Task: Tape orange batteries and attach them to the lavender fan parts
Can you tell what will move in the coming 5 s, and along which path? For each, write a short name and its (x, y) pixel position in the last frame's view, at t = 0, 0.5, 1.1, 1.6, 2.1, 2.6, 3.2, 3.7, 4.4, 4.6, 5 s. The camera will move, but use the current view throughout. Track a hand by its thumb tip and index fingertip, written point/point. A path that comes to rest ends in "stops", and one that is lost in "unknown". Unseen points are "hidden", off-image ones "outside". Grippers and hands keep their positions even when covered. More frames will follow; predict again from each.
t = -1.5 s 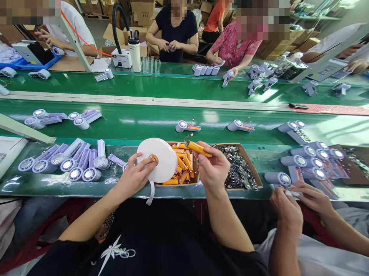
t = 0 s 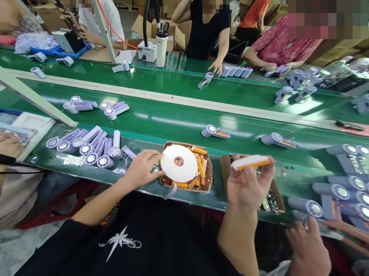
white tape roll: (179, 163) (177, 163) (177, 163) (177, 163) (177, 163) (177, 163) (175, 158) (167, 151) (170, 161) (172, 160) (173, 159)
orange battery: (254, 163) (249, 176) (254, 162) (198, 101) (180, 131) (220, 131) stops
lavender fan part: (130, 154) (142, 144) (173, 132) (177, 133) (179, 134) (181, 126) (206, 133) stops
orange battery: hidden hidden hidden hidden hidden hidden hidden hidden (204, 160) (222, 160) (203, 166)
left hand: (162, 175)/(161, 157) (145, 156)/(142, 146) (161, 133)/(173, 133) (172, 136)/(173, 134) (180, 127)/(180, 128) (182, 134)/(183, 127) (160, 166)/(175, 160) (157, 166)/(167, 153) (160, 171)/(173, 164) (161, 171)/(175, 166) (157, 165)/(176, 166)
right hand: (246, 164)/(269, 155) (240, 177)/(253, 170) (235, 169)/(251, 160) (201, 123)/(208, 112) (185, 135)/(181, 131) (198, 137)/(195, 131) (168, 196)/(170, 202) (195, 148)/(192, 144) (208, 165)/(212, 169) (219, 167)/(222, 170) (198, 172)/(200, 158)

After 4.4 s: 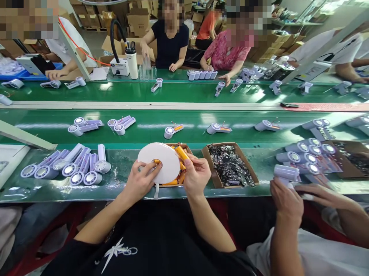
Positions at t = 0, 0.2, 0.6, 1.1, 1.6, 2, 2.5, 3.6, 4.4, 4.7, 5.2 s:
white tape roll: (158, 163) (159, 162) (160, 160) (162, 159) (171, 169) (167, 158) (166, 157) (166, 157) (148, 142) (156, 148) (159, 158)
orange battery: (183, 154) (196, 151) (183, 160) (216, 144) (198, 151) (213, 145) (212, 136) (169, 132) (178, 134) stops
lavender fan part: (125, 125) (125, 125) (125, 125) (125, 125) (125, 125) (125, 125) (158, 128) (164, 130) (173, 131) stops
left hand: (151, 174)/(160, 165) (151, 174)/(162, 166) (146, 169)/(163, 165) (162, 184)/(169, 168) (171, 190)/(178, 181) (161, 161)/(165, 149) (154, 132)/(155, 132) (167, 129)/(167, 126) (147, 161)/(149, 144) (148, 164)/(156, 151) (148, 170)/(159, 161)
right hand: (188, 158)/(194, 161) (197, 157)/(201, 161) (182, 167)/(182, 154) (212, 150)/(220, 142) (197, 152)/(211, 143) (215, 148)/(231, 137) (207, 146)/(222, 137) (172, 134)/(170, 129) (162, 181)/(165, 182) (172, 159)/(178, 163) (187, 158)/(189, 151)

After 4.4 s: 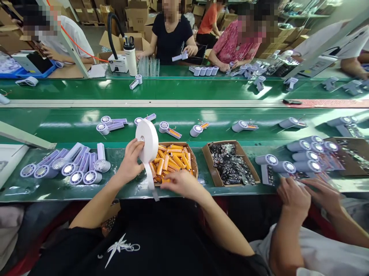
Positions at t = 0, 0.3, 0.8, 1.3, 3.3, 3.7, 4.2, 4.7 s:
white tape roll: (147, 140) (155, 147) (158, 157) (160, 158) (170, 161) stops
orange battery: hidden hidden (186, 152) (180, 157) (204, 120) (171, 124) (180, 122) (196, 119)
lavender fan part: (145, 119) (145, 119) (145, 119) (145, 119) (165, 129) (168, 128) (168, 125) (190, 121)
left hand: (146, 159)/(148, 143) (147, 163)/(155, 150) (147, 169)/(158, 160) (149, 166)/(161, 162) (163, 132)/(164, 131) (168, 124)/(167, 124) (171, 123)/(171, 123) (163, 172)/(175, 156)
right hand: (161, 180)/(165, 181) (172, 158)/(178, 161) (186, 157)/(188, 150) (185, 160)/(183, 151) (196, 130)/(202, 123) (171, 128)/(170, 125) (169, 133)/(169, 130) (202, 162)/(196, 158)

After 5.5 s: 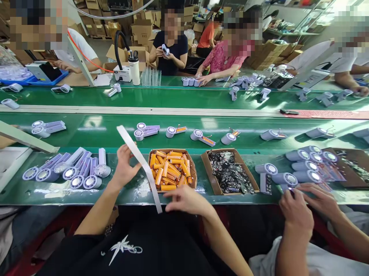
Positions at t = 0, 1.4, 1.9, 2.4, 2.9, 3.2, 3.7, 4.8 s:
white tape roll: (134, 150) (168, 175) (178, 184) (169, 168) stops
orange battery: hidden (190, 172) (251, 165) (240, 174) (194, 143) (173, 139) (172, 143) (178, 143)
lavender fan part: (145, 133) (145, 133) (145, 133) (161, 134) (167, 143) (168, 142) (168, 141) (176, 142)
left hand: (142, 161)/(139, 146) (157, 185)/(173, 183) (167, 198)/(179, 185) (160, 139)/(161, 138) (166, 140)/(166, 141) (168, 137)/(168, 139) (170, 137)/(171, 138) (179, 139)/(177, 137)
right hand: (164, 198)/(165, 197) (187, 176)/(185, 164) (252, 164)/(251, 162) (241, 172)/(246, 170) (191, 144)/(198, 138) (171, 142)/(172, 139) (171, 147)/(170, 142) (181, 146)/(178, 143)

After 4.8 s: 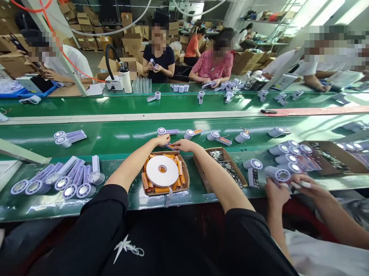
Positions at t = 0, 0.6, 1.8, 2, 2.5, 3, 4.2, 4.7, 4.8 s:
white tape roll: (162, 170) (162, 170) (144, 144) (144, 147) (154, 165) (157, 168) (158, 175) stops
orange battery: (171, 146) (173, 142) hidden hidden (146, 131) stops
lavender fan part: (168, 146) (169, 142) (135, 138) stops
orange battery: hidden hidden hidden hidden (184, 170) (179, 174) (234, 180) (223, 156) (208, 145)
lavender fan part: (167, 131) (167, 131) (167, 131) (167, 131) (167, 131) (167, 131) (194, 127) (181, 137) (181, 140)
left hand: (172, 143)/(170, 141) (163, 137)/(164, 139) (148, 163)/(147, 148) (144, 165)/(145, 150) (141, 175)/(154, 169) (147, 175)/(158, 172) (194, 135)/(194, 129) (176, 142)/(175, 143) (178, 140)/(176, 142)
right hand: (174, 149)/(171, 147) (182, 148)/(180, 145) (158, 206)/(162, 212) (168, 183)/(168, 177) (188, 172)/(188, 162) (176, 175)/(176, 169) (232, 180)/(239, 178) (220, 158)/(223, 153) (204, 145)/(207, 139)

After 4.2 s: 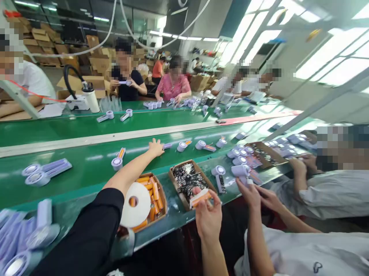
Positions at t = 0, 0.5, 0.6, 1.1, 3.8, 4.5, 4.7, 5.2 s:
white tape roll: (133, 204) (133, 204) (133, 204) (133, 204) (133, 204) (128, 199) (129, 196) (127, 199)
orange battery: (202, 199) (190, 174) (176, 164) (155, 159) (173, 157) (169, 149) stops
lavender fan part: (163, 146) (152, 158) (152, 161) (153, 160) (169, 156) (166, 153) stops
orange battery: hidden hidden hidden hidden hidden hidden (155, 187) (162, 191)
left hand: (165, 152)/(165, 146) (150, 161)/(149, 163) (151, 159)/(150, 161) (155, 156)/(152, 158) (168, 152)/(168, 155) (122, 225)/(135, 203) (123, 219)/(132, 200) (116, 218)/(125, 205)
right hand: (201, 198)/(207, 192) (189, 176)/(191, 169) (174, 164)/(176, 157) (156, 161)/(156, 157) (175, 154)/(175, 156) (166, 204)/(165, 205) (155, 191)/(160, 194) (158, 195)/(160, 184)

